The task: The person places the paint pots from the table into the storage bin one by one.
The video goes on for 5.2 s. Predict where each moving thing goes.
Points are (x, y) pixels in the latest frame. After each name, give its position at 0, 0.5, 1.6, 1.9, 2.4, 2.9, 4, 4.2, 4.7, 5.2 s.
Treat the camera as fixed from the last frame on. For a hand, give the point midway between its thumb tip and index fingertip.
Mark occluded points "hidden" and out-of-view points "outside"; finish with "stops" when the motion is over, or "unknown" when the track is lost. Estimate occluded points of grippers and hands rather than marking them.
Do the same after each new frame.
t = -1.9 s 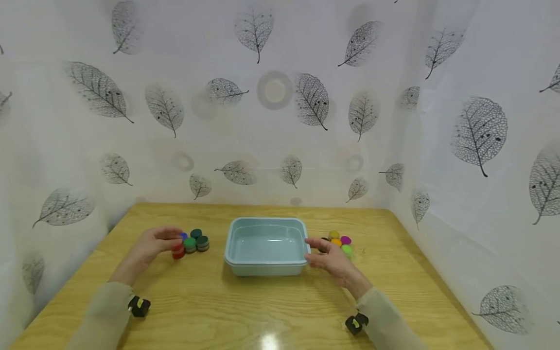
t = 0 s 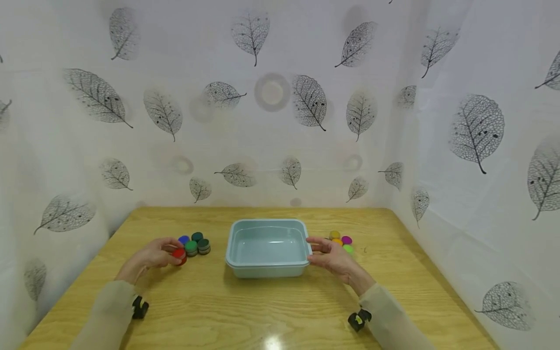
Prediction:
red paint pot: (178, 255) (177, 250) (202, 233) (209, 229) (227, 225) (245, 228) (273, 231) (279, 231) (287, 232) (288, 236)
left hand: (181, 255) (180, 249) (206, 231) (213, 228) (232, 224) (250, 228) (277, 233) (282, 233) (290, 236) (291, 239)

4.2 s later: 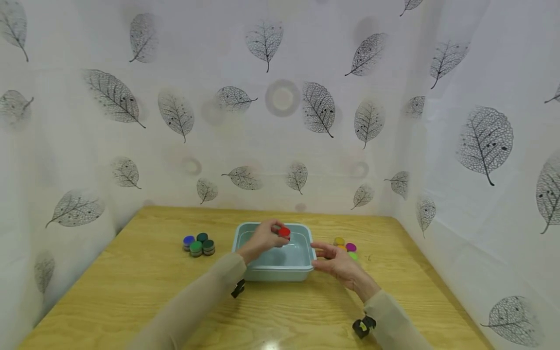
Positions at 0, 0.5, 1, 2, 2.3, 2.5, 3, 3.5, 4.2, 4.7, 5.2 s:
red paint pot: (284, 234) (292, 236) (293, 240) (292, 246) stops
left hand: (287, 236) (296, 240) (296, 243) (294, 248) (295, 246) (294, 246) (294, 246) (292, 246) (291, 242) (287, 232) (269, 222)

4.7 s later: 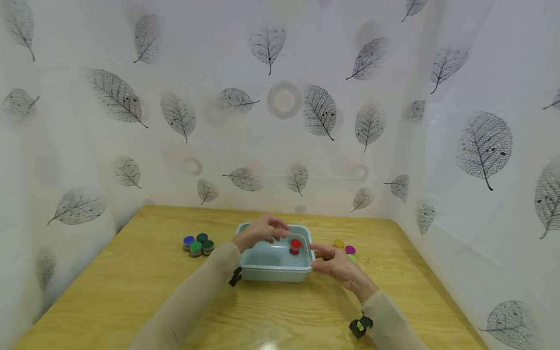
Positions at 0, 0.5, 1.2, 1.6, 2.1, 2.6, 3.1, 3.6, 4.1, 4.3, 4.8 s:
left hand: (287, 233) (269, 223) (243, 224) (231, 228) (216, 234) (193, 234) (188, 237) (190, 240) (190, 243) (190, 242) (188, 233)

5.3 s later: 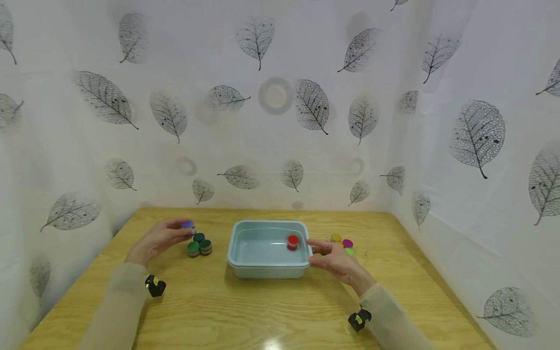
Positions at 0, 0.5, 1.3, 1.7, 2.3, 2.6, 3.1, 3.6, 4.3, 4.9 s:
blue paint pot: (187, 227) (200, 221) (220, 219) (234, 220) (255, 227) (263, 231) (272, 237) (281, 243) (288, 251) (290, 252)
left hand: (190, 226) (203, 221) (226, 218) (237, 219) (259, 227) (266, 232) (276, 238) (284, 247) (289, 255) (288, 255)

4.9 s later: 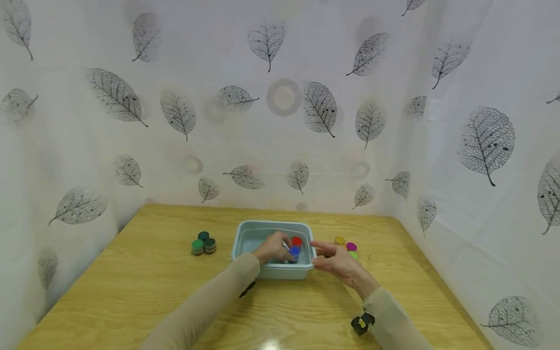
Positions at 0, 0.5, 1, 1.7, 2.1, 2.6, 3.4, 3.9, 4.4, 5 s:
left hand: (292, 256) (293, 255) (293, 256) (293, 241) (282, 230) (261, 220) (228, 227) (212, 231) (203, 234) (199, 242)

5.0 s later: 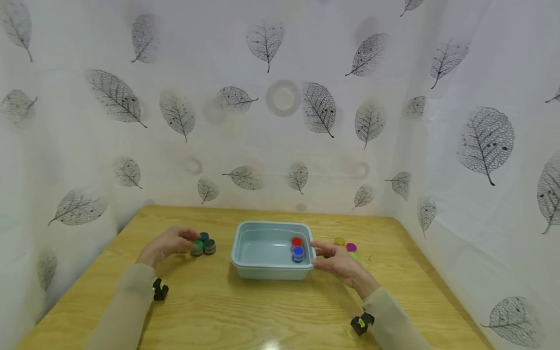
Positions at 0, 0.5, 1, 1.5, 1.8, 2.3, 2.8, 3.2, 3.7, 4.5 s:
bright green paint pot: (197, 248) (197, 249) (197, 249) (194, 244) (194, 238) (206, 229) (223, 226) (232, 224) (244, 225) (262, 229)
left hand: (198, 243) (197, 248) (198, 250) (195, 245) (196, 239) (208, 227) (227, 225) (236, 223) (247, 226) (265, 229)

